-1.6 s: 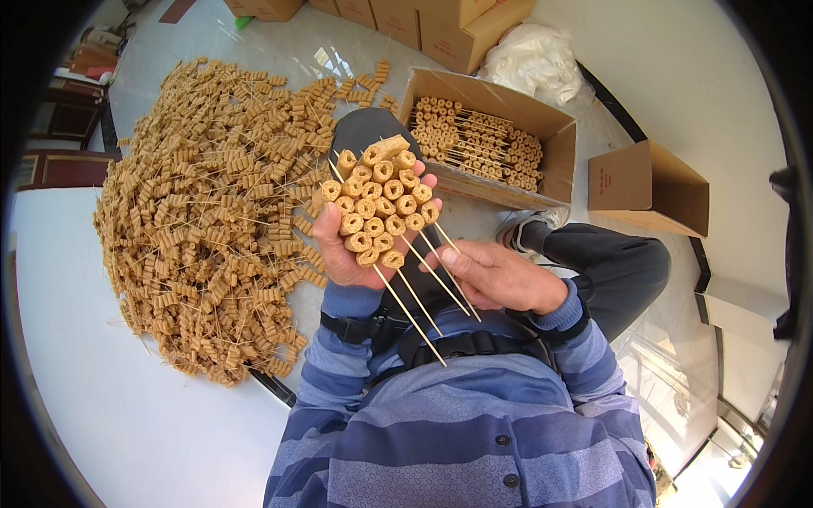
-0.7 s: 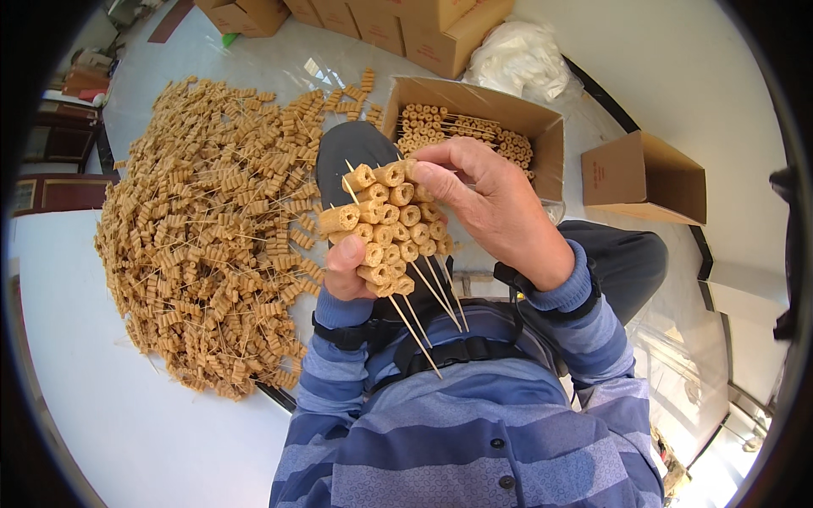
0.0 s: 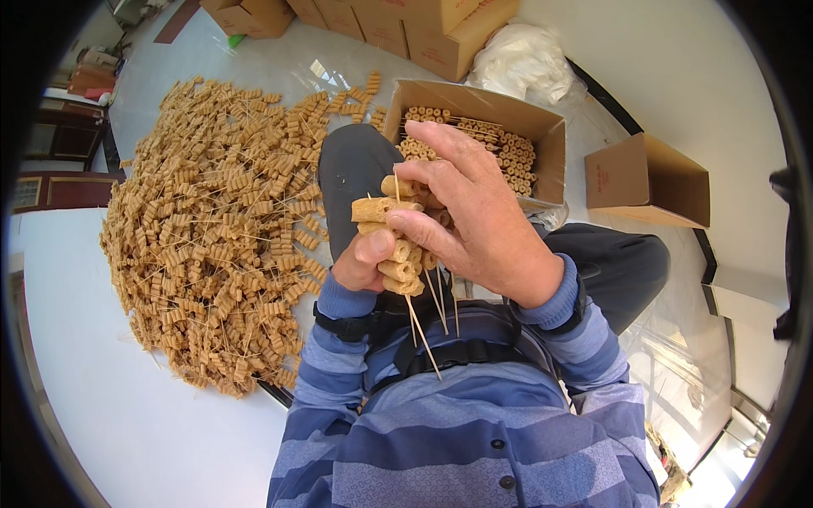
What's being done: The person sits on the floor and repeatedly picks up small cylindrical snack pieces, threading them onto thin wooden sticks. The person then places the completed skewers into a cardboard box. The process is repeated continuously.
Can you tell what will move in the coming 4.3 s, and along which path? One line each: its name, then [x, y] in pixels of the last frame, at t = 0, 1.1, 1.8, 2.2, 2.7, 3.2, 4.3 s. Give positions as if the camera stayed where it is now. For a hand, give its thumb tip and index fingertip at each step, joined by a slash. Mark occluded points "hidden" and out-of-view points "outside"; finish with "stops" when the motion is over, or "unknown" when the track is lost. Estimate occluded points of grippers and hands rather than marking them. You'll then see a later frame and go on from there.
bunch of snack skewers: [396, 236] [448, 159] [519, 177] [514, 182] [510, 187] [524, 181] hidden
left hand: [378, 232]/[425, 189] [456, 173]/[455, 140] [511, 199]/[526, 159] [509, 206]/[523, 164] [510, 199]/[509, 164] [526, 163]/[520, 133] [218, 338]/[239, 335]
right hand: [405, 219]/[409, 171] [443, 220]/[481, 148] [506, 240]/[517, 197] [505, 245]/[511, 212] [498, 248]/[502, 222] [498, 246]/[497, 227] [432, 237]/[427, 227]

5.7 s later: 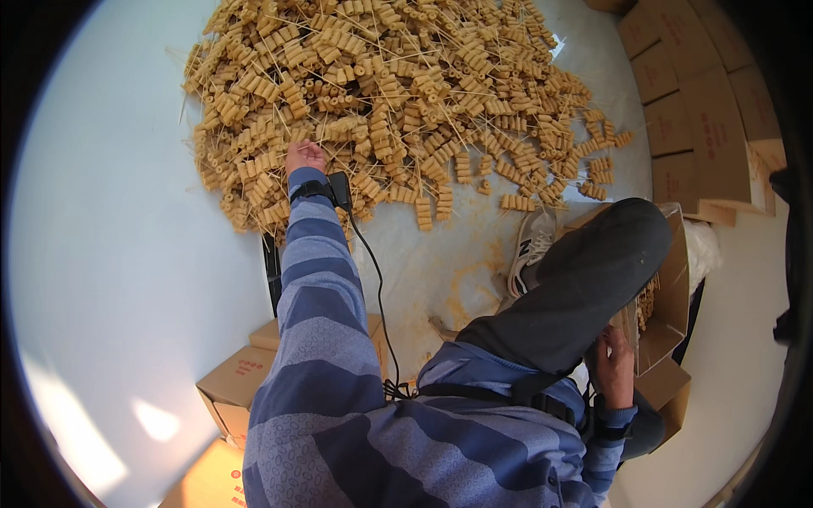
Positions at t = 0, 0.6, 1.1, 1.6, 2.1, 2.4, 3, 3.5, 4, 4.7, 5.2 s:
bunch of snack skewers: hidden [392, 103] [629, 215] [675, 229] [644, 223] [643, 225] [642, 223] [595, 208] [675, 260] [685, 298] [682, 320]
left hand: [289, 140]/[301, 140] [419, 119]/[431, 134] [584, 311]/[567, 329] [438, 222]/[445, 221] [282, 214]/[294, 227] [288, 204]/[275, 215] [298, 198]/[299, 196] [372, 177]/[368, 170] [597, 308]/[599, 298] [624, 358]/[626, 346] [666, 336]/[661, 299]
right hand: [603, 337]/[605, 329] [625, 324]/[625, 313] [586, 294]/[548, 285] [642, 270]/[612, 268] [616, 273]/[587, 274] [616, 275]/[587, 276] [618, 277]/[588, 278] [577, 282]/[552, 280] [639, 288]/[607, 274] [656, 340]/[629, 328] [649, 362]/[625, 355]

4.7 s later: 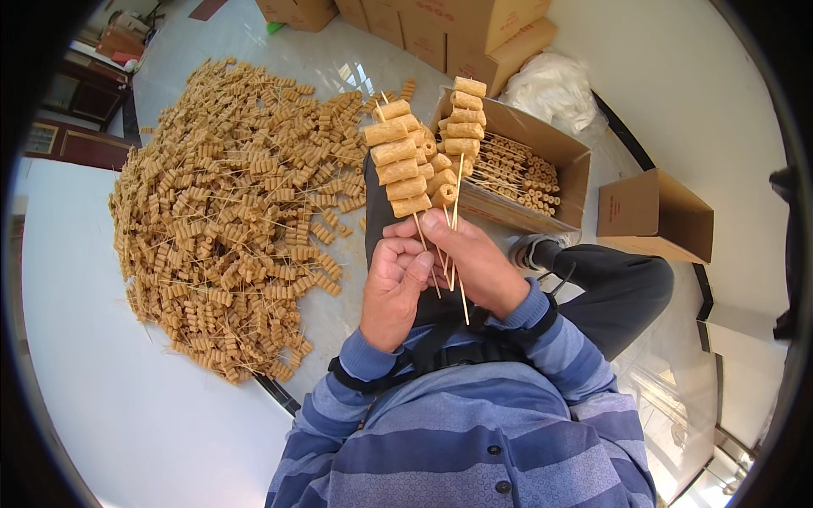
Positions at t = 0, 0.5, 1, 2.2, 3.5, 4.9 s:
bunch of snack skewers: [426, 155] [448, 170] [438, 198] [434, 214] [407, 214] [407, 214]
left hand: [425, 257]/[425, 247] [395, 212]/[398, 187] [414, 210]/[412, 171] [387, 214]/[425, 183] [371, 187]/[408, 179] [359, 196]/[412, 174]
right hand: [428, 215]/[401, 235] [460, 233]/[439, 252] [467, 260]/[442, 282] [481, 248]/[470, 288] [486, 253]/[471, 269] [495, 249]/[471, 272]

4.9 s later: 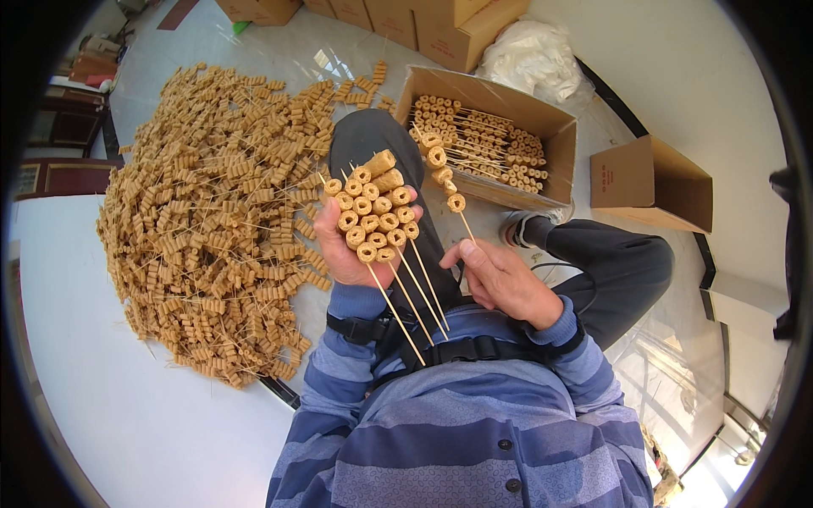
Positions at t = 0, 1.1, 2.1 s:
bunch of snack skewers: [372, 211] [367, 188] [398, 187]
left hand: [319, 198]/[374, 166] [310, 178]/[380, 137] [351, 175]/[404, 142]
right hand: [470, 240]/[449, 264] [479, 207]/[451, 236] [476, 226]/[486, 183]

